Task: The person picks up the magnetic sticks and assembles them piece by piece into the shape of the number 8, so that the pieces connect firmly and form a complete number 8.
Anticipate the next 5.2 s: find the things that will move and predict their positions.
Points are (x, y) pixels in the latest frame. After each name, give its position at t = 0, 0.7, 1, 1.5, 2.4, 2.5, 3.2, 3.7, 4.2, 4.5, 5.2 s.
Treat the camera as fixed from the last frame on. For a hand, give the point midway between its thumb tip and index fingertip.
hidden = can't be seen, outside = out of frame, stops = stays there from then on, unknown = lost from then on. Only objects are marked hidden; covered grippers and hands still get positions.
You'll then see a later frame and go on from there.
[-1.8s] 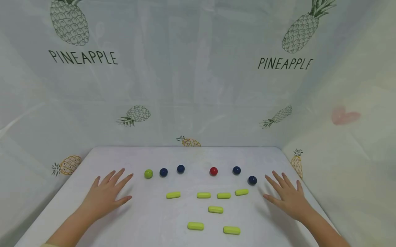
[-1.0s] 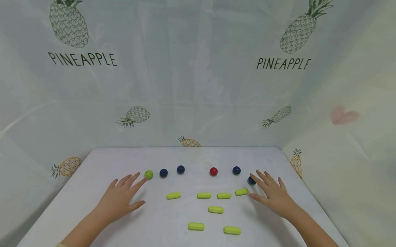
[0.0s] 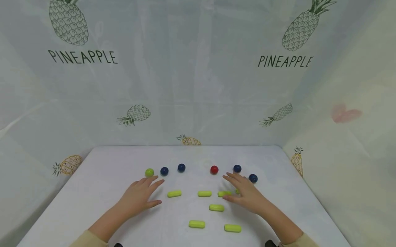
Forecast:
yellow-green magnetic stick: (174, 194) (174, 194) (174, 194) (174, 194) (175, 193) (175, 192) (172, 183) (170, 179) (170, 179) (171, 179) (173, 178)
left hand: (161, 194) (169, 196) (172, 196) (174, 197) (174, 198) (174, 197) (170, 188) (169, 184) (170, 183) stops
right hand: (224, 190) (204, 194) (197, 194) (189, 195) (183, 195) (183, 194) (181, 177) (182, 170) stops

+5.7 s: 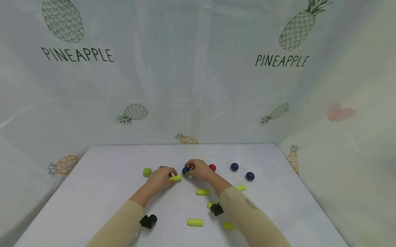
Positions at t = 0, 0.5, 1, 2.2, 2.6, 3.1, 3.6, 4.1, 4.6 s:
dark blue magnetic ball: (186, 171) (188, 175) (187, 178) stops
left hand: (175, 182) (176, 184) (176, 184) (164, 179) (162, 175) (162, 173) (163, 173) (167, 175) (163, 177)
right hand: (185, 173) (187, 177) (186, 180) (187, 183) stops

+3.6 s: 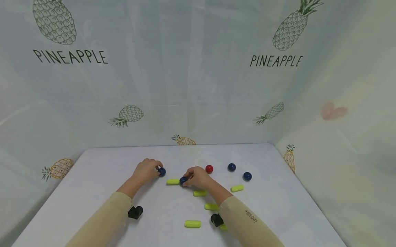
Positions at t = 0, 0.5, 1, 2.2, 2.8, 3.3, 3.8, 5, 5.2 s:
dark blue magnetic ball: (161, 172) (163, 173) (159, 174) (161, 182) stops
left hand: (160, 174) (164, 177) (159, 178) (163, 187) (159, 185) (151, 181) (157, 185) (161, 183) (161, 183)
right hand: (183, 184) (182, 185) (182, 185) (183, 184) (183, 184) (183, 184) (183, 184) (197, 196) (199, 197)

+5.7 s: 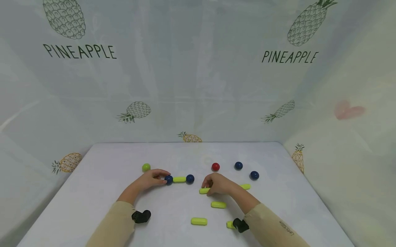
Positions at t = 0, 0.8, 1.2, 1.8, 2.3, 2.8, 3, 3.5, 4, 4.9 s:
yellow-green magnetic stick: (205, 191) (193, 189) (184, 191) (176, 195) (172, 193) (169, 193) stops
right hand: (205, 195) (193, 193) (183, 195) (175, 197) (171, 194) (169, 193) (168, 193) (168, 192) (168, 192) (179, 182)

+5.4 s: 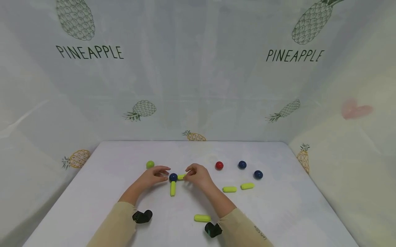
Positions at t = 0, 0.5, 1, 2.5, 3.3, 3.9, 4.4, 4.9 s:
green magnetic ball: (150, 165) (150, 165) (150, 165) (151, 169) (154, 178) (158, 184) (162, 189) (165, 194)
left hand: (168, 176) (156, 175) (147, 170) (150, 171) (154, 181) (158, 188) (162, 193) (166, 197)
right hand: (185, 177) (189, 174) (192, 177) (192, 178) (192, 178) (185, 177) (174, 183) (173, 188)

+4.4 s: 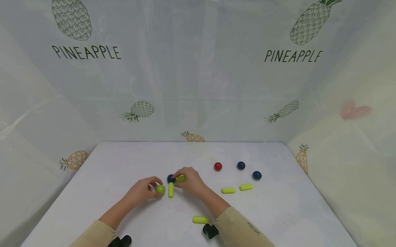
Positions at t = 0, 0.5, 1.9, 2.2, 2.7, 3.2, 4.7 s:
yellow-green magnetic stick: (181, 178) (181, 178) (176, 179) (176, 178) (176, 177) (181, 176) (187, 169)
dark blue magnetic ball: (171, 178) (171, 178) (170, 178) (170, 178) (170, 177) (171, 177) (177, 169)
yellow-green magnetic stick: (171, 190) (171, 190) (171, 188) (171, 187) (170, 186) (170, 186) (175, 180)
green magnetic ball: (160, 190) (163, 195) (166, 199) (167, 199) (168, 198) (168, 197) (173, 190)
left hand: (161, 194) (164, 199) (167, 203) (168, 204) (169, 202) (170, 199) (177, 186)
right hand: (173, 184) (171, 189) (170, 189) (170, 188) (171, 187) (178, 181) (195, 202)

